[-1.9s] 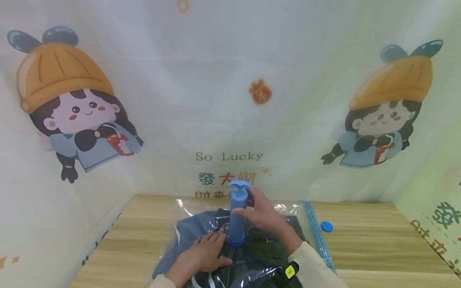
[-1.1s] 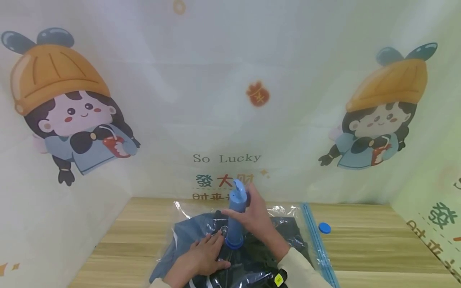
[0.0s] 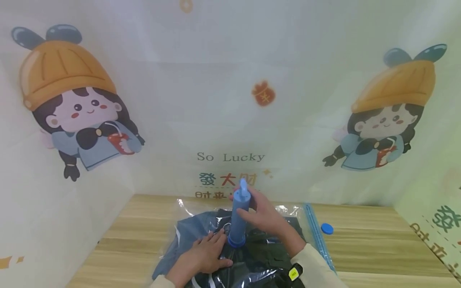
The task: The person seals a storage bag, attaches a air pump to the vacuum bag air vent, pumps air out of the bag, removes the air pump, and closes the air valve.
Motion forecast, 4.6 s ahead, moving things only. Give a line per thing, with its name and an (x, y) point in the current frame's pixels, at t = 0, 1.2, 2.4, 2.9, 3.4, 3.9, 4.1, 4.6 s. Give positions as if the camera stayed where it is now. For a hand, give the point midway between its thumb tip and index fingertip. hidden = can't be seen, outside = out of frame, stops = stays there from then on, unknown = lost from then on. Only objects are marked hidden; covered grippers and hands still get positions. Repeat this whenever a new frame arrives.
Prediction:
left hand: (225, 242) (225, 241) (224, 241) (224, 241) (224, 241) (224, 241) (225, 239) (243, 210)

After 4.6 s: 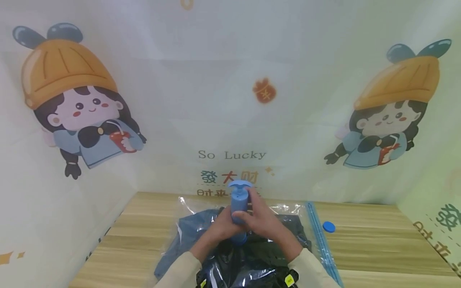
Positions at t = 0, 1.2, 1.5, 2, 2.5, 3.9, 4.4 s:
left hand: (244, 209) (244, 218) (245, 218) (244, 219) (245, 220) stops
right hand: (231, 196) (230, 184) (231, 184) (230, 183) (230, 156) (225, 182) (230, 153)

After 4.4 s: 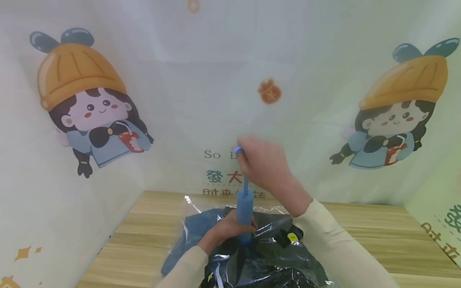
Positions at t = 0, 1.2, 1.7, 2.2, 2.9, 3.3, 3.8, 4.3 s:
left hand: (250, 222) (249, 221) (249, 199) (250, 204) (250, 209) (249, 208) (251, 202) (252, 206)
right hand: (235, 153) (234, 180) (232, 181) (232, 175) (235, 153) (234, 174) (236, 179) (237, 180)

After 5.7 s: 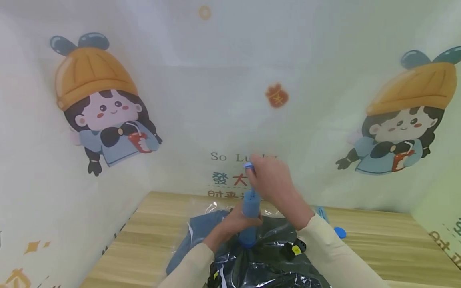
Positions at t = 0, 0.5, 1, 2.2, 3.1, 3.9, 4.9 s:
right hand: (244, 167) (243, 183) (242, 184) (244, 149) (239, 180) (240, 180) (241, 162)

